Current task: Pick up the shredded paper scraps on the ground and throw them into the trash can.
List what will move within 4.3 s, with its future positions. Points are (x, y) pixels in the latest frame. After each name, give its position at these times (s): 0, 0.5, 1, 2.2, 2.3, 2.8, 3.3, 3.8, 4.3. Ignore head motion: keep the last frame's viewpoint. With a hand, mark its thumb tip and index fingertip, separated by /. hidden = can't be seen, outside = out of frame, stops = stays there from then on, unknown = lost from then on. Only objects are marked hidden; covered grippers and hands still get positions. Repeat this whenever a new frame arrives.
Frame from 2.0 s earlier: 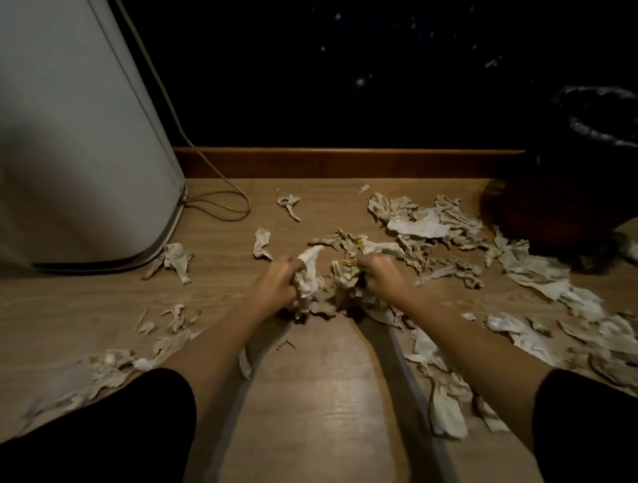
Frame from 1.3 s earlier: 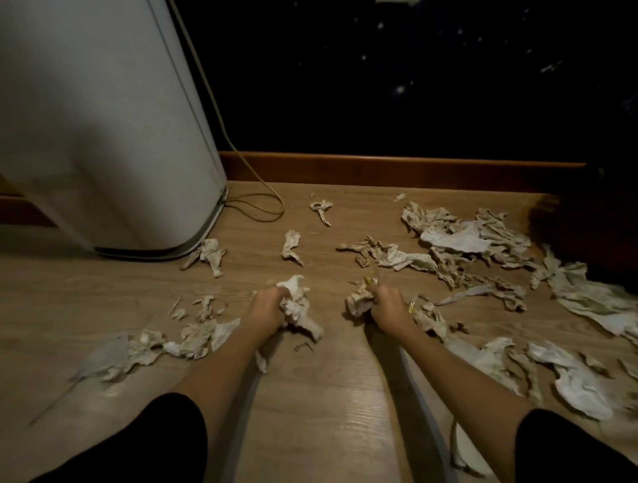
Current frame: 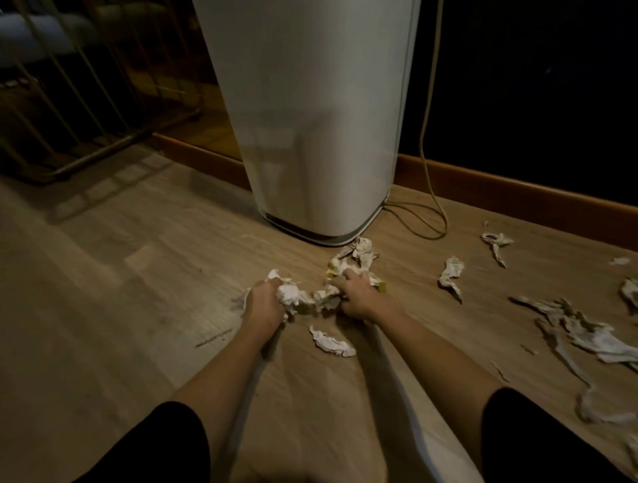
crumpled white paper scraps: (288, 295) (303, 307) (362, 262) (267, 238) (277, 242) (400, 241) outside outside hidden
paper scraps with yellow bits: (344, 279) (357, 327) (433, 274) (293, 294) (301, 302) (439, 255) outside outside hidden
left hand: (271, 302)/(282, 288) (288, 318)/(298, 298) (358, 272)/(368, 243) (258, 238)/(262, 238) (270, 238)/(273, 235) (383, 235)/(398, 224) outside outside outside
right hand: (338, 303)/(328, 281) (366, 351)/(342, 333) (444, 280)/(433, 268) (284, 313)/(276, 292) (297, 318)/(286, 293) (451, 271)/(441, 260) outside outside outside

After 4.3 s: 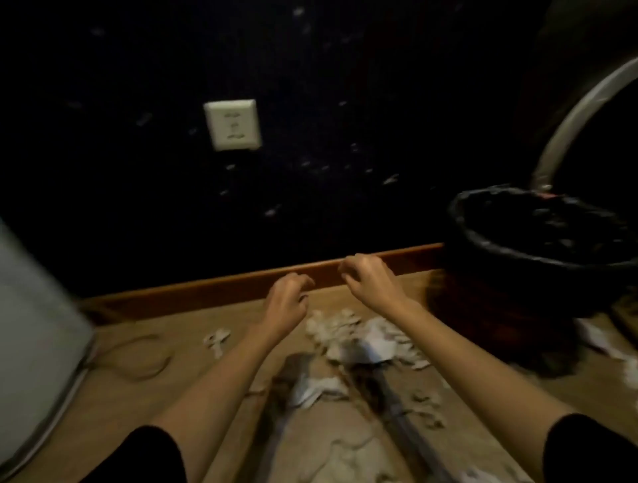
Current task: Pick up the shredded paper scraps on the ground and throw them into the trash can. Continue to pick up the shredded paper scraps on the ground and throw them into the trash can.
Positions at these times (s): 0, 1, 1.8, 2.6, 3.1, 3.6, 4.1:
bunch of beige and white paper scraps: (364, 344) (364, 344) (364, 344) (364, 344) (364, 344) (364, 344) (349, 344)
left hand: (304, 293)/(312, 283) outside outside (265, 420)/(274, 393) (215, 454)/(225, 441) (251, 473)/(261, 469) (330, 345)/(335, 342)
right hand: (347, 273)/(341, 269) outside outside (308, 409)/(306, 414) (264, 470)/(269, 459) (307, 449)/(305, 451) (356, 360)/(361, 340)

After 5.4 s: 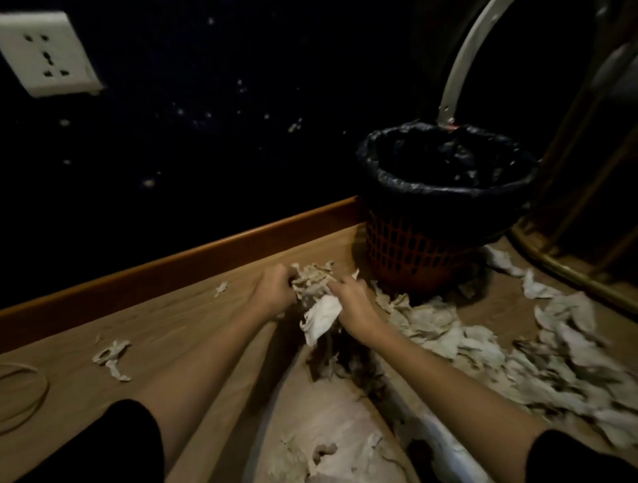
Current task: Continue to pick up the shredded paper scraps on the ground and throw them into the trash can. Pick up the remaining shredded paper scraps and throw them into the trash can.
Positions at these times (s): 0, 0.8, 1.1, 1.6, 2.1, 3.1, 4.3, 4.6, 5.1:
bunch of beige and white paper scraps: (319, 299) (425, 182) hidden hidden hidden hidden hidden hidden hidden
bunch of beige paper scraps: (429, 321) (429, 321) (429, 321) (429, 321) (429, 321) hidden (414, 322) (414, 319) (412, 339)
left hand: (287, 290)/(298, 286) (414, 160)/(425, 143) (315, 180)/(325, 173) (234, 287)/(244, 269) (220, 299)/(226, 301) (80, 346)/(80, 347) (353, 336)/(358, 335) (360, 349)/(364, 346) (361, 374)/(371, 381)
right hand: (344, 302)/(326, 295) (451, 182)/(449, 163) (374, 148)/(366, 143) (330, 281)/(315, 263) (325, 304)/(315, 305) (107, 378)/(99, 358) (444, 338)/(429, 336) (430, 330)/(432, 311) (424, 362)/(408, 346)

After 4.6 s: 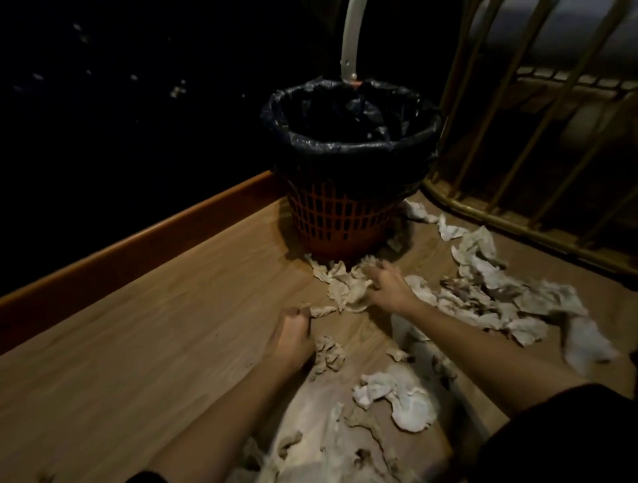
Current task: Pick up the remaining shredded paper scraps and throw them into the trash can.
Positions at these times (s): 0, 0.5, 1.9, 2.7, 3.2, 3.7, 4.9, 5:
bunch of beige paper scraps: (351, 285) (353, 305) hidden hidden hidden hidden hidden hidden
large wad of paper scraps: (344, 443) (344, 443) (344, 443) outside outside (390, 394) (374, 63) (377, 58)
left hand: (305, 331)/(308, 326) (310, 356)/(322, 360) (321, 243)/(334, 233) (315, 390)/(319, 382) (338, 466)/(347, 453) (264, 459)/(286, 426) (351, 98)/(360, 82) (362, 93)/(366, 74)
right hand: (368, 293)/(367, 274) (368, 324)/(350, 313) (375, 230)/(362, 223) (411, 414)/(391, 396) outside/(386, 464) (418, 391)/(412, 375) (387, 75)/(387, 86) (377, 83)/(378, 92)

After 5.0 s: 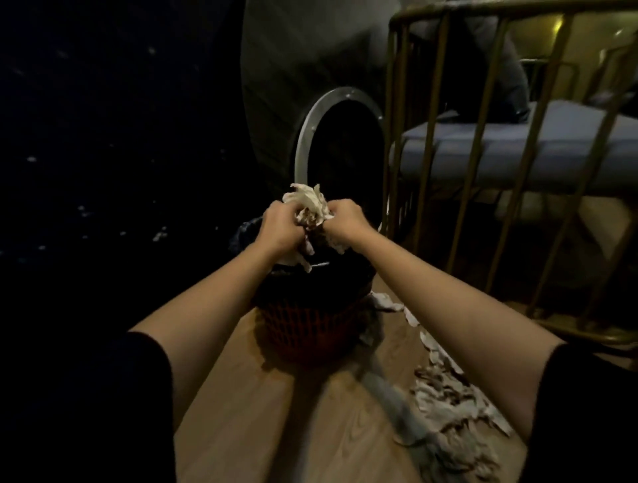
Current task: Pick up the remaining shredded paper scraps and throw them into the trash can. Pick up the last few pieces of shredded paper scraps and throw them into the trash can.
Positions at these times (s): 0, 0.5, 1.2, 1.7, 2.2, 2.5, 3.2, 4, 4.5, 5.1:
bunch of crumpled paper scraps: (454, 408) (454, 408) (469, 403) (511, 414) (500, 435) outside (337, 230) (320, 257) stops
small bunch of white paper scraps: (409, 316) (409, 316) (409, 316) (409, 316) (409, 316) (409, 316) (409, 316) (409, 316) (405, 307) (409, 359)
left hand: (304, 229)/(306, 213) (400, 276)/(411, 263) (460, 411)/(461, 413) (467, 445)/(472, 413) (425, 456)/(436, 450) (411, 459)/(426, 440) (304, 237)/(316, 226) (415, 250)/(417, 245) (404, 309)/(388, 307) (393, 356)/(389, 360)
right hand: (315, 220)/(318, 224) (403, 273)/(397, 264) (483, 391)/(465, 377) (532, 430)/(540, 420) (519, 445)/(509, 429) outside (353, 237)/(342, 223) (408, 268)/(401, 262) (423, 319)/(411, 302) (414, 384)/(410, 374)

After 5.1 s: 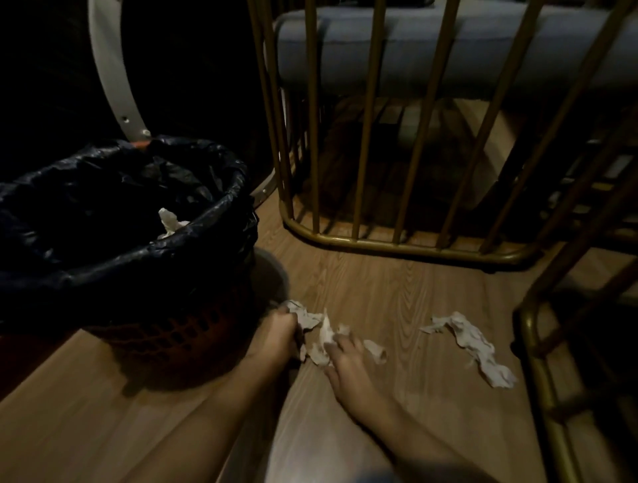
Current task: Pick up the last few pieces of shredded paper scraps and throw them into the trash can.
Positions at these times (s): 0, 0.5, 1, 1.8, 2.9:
small bunch of white paper scraps: (319, 331) (376, 372) (350, 352) (143, 223) (188, 205)
left hand: (297, 339)/(295, 340) (361, 371)/(373, 381) (328, 363)/(335, 355) (96, 223)/(96, 197) (190, 235)/(189, 216)
right hand: (327, 360)/(322, 348) (443, 318)/(437, 308) (379, 331)/(366, 319) (163, 210)/(138, 190) (245, 195)/(236, 185)

